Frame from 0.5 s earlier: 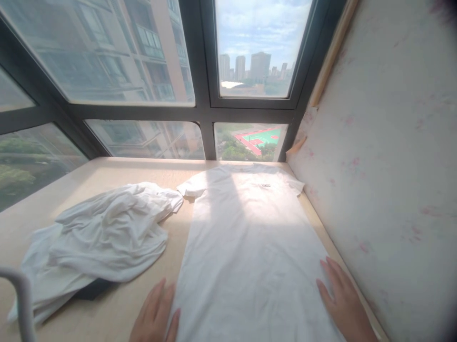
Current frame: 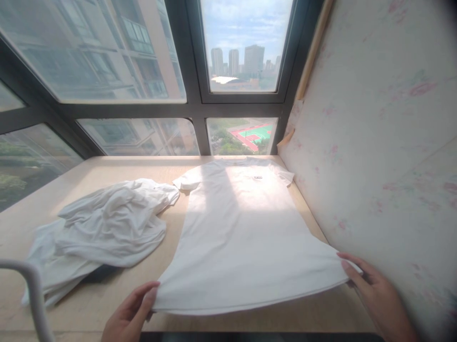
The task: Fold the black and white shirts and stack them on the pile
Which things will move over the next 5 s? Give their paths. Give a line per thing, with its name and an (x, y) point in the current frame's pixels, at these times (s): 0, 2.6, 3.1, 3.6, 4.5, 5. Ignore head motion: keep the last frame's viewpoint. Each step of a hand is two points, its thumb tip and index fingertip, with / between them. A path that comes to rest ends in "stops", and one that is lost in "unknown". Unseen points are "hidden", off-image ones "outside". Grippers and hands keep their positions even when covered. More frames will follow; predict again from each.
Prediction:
white T-shirt with small chest logo: (241, 233) (240, 208) (236, 232) (237, 233) (237, 233) (237, 224)
left hand: (157, 289)/(158, 283) (158, 257)/(157, 252) unknown
right hand: (342, 262)/(336, 256) (333, 233)/(328, 227) (328, 273)/(324, 262) (309, 265)/(307, 250) (242, 226)/(243, 213) (229, 197)/(230, 191)

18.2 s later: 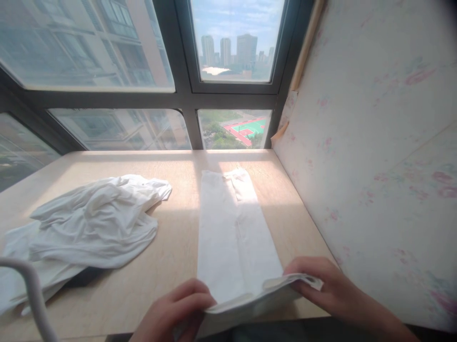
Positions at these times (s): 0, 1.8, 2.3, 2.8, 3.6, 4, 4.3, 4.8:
white T-shirt with small chest logo: (236, 247) (230, 247) (230, 251) (231, 259) (226, 240) (226, 234) (236, 214) (265, 177)
right hand: (290, 282)/(284, 285) (254, 279)/(245, 262) unknown

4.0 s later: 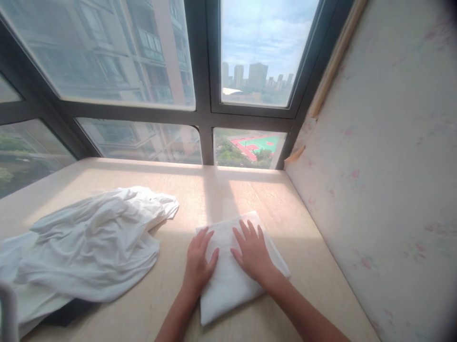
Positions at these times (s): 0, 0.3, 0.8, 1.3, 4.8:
white T-shirt with small chest logo: (237, 268) (248, 242) (280, 200) stops
white T-shirt with dark graphic print: (99, 242) (99, 242) (99, 242) (99, 242) (233, 275)
left hand: (215, 247)/(212, 232) (195, 242)/(196, 235) (204, 243)/(209, 241) (205, 244)/(209, 243) (213, 303)/(213, 297)
right hand: (233, 251)/(233, 231) (238, 244)/(236, 228) (273, 198)/(272, 193) (267, 210)/(265, 203) unknown

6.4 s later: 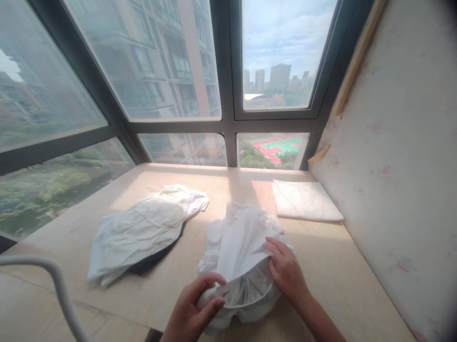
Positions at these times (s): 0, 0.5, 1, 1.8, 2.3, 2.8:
white T-shirt with dark graphic print: (243, 261) (245, 267) (252, 276) stops
left hand: (221, 296)/(221, 286) (201, 285)/(195, 296) (186, 299)/(177, 300) (188, 270)/(189, 277) (184, 280)/(184, 293) (185, 281)/(189, 276)
right hand: (274, 258)/(264, 245) (304, 266)/(301, 259) (312, 254)/(308, 255) (318, 261)/(314, 260) (330, 255)/(329, 253) (327, 260)/(323, 259)

